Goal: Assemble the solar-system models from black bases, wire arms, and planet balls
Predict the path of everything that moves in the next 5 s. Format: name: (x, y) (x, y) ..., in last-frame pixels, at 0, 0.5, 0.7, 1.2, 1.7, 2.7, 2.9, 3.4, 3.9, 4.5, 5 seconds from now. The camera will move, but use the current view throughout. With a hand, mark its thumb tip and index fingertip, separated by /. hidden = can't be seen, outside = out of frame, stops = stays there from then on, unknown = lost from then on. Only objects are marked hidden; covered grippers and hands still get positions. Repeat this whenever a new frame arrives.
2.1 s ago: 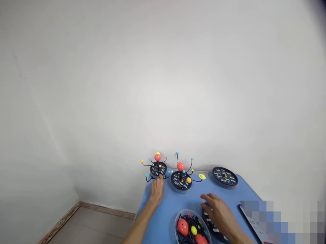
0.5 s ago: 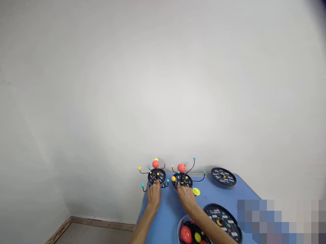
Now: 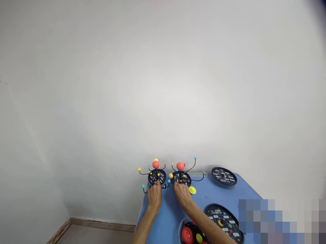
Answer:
round black printed base: (224, 224) (224, 224) (224, 224) (225, 225) (226, 231) (200, 232) (179, 243) (170, 241) stops
clear plastic bowl of model parts: (195, 235) (195, 235) (195, 235) (195, 235) outside (216, 239) (219, 237) stops
left hand: (160, 187)/(159, 184) (160, 188)/(159, 184) (156, 193)/(158, 187) outside/(174, 226) outside/(181, 225) outside/(185, 232) outside outside outside outside outside

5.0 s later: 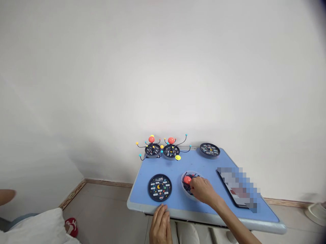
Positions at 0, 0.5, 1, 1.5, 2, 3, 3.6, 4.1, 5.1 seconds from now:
short straight black post: hidden hidden hidden (188, 180) hidden hidden (182, 199) (164, 220) hidden
left hand: (166, 218)/(170, 212) (166, 218)/(169, 212) (166, 217)/(170, 212) (165, 217)/(170, 212) (167, 214)/(171, 210) (167, 215)/(172, 216) (181, 213)/(178, 200) (157, 225)/(162, 222) (160, 199)/(151, 182)
right hand: (197, 188)/(193, 192) (205, 185)/(202, 190) (195, 189)/(191, 191) (195, 186)/(194, 190) (202, 186)/(203, 191) (188, 178)/(189, 183) (182, 188)/(183, 196) (166, 217)/(163, 224) (164, 182)/(163, 185)

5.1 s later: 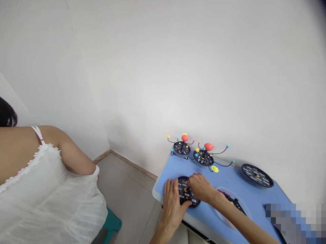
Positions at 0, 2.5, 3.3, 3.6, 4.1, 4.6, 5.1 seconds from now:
left hand: (184, 201)/(177, 179) (187, 203)/(177, 178) (189, 199)/(181, 179) (190, 199)/(182, 180) (189, 197)/(179, 180) (217, 217)/(220, 202) (217, 201)/(223, 199)
right hand: (194, 186)/(191, 189) (185, 183)/(188, 178) (233, 211)/(232, 214) (239, 208)/(237, 215) (245, 202)/(240, 207) (235, 209)/(234, 216) (243, 198)/(242, 208)

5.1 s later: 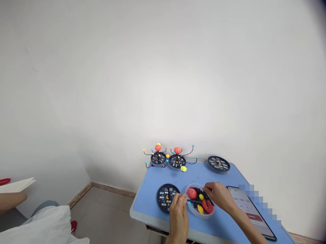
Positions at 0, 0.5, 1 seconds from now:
left hand: (183, 199)/(189, 195) (185, 196)/(190, 200) (188, 194)/(193, 194)
right hand: (206, 188)/(207, 198) (206, 186)/(205, 192) (204, 187)/(206, 194)

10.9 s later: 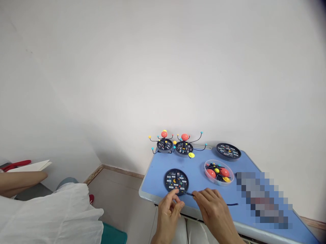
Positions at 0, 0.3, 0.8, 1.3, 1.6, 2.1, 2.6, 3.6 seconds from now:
curved black wire arm: (212, 201) (201, 183) (196, 179) (194, 174) (195, 174) (194, 174) (195, 176) (196, 182)
left hand: (183, 200)/(180, 190) (169, 179)/(171, 176) (174, 171)/(176, 166) (175, 170)/(179, 169) (176, 168)/(180, 170) (174, 169)/(179, 169) (174, 173)/(180, 174) (175, 175)/(176, 174)
right hand: (197, 195)/(191, 196) (188, 174)/(183, 176) (186, 174)/(183, 179) (186, 172)/(183, 176) (184, 171)/(182, 175) (181, 171)/(179, 174) (182, 172)/(179, 176) (192, 182)/(189, 183)

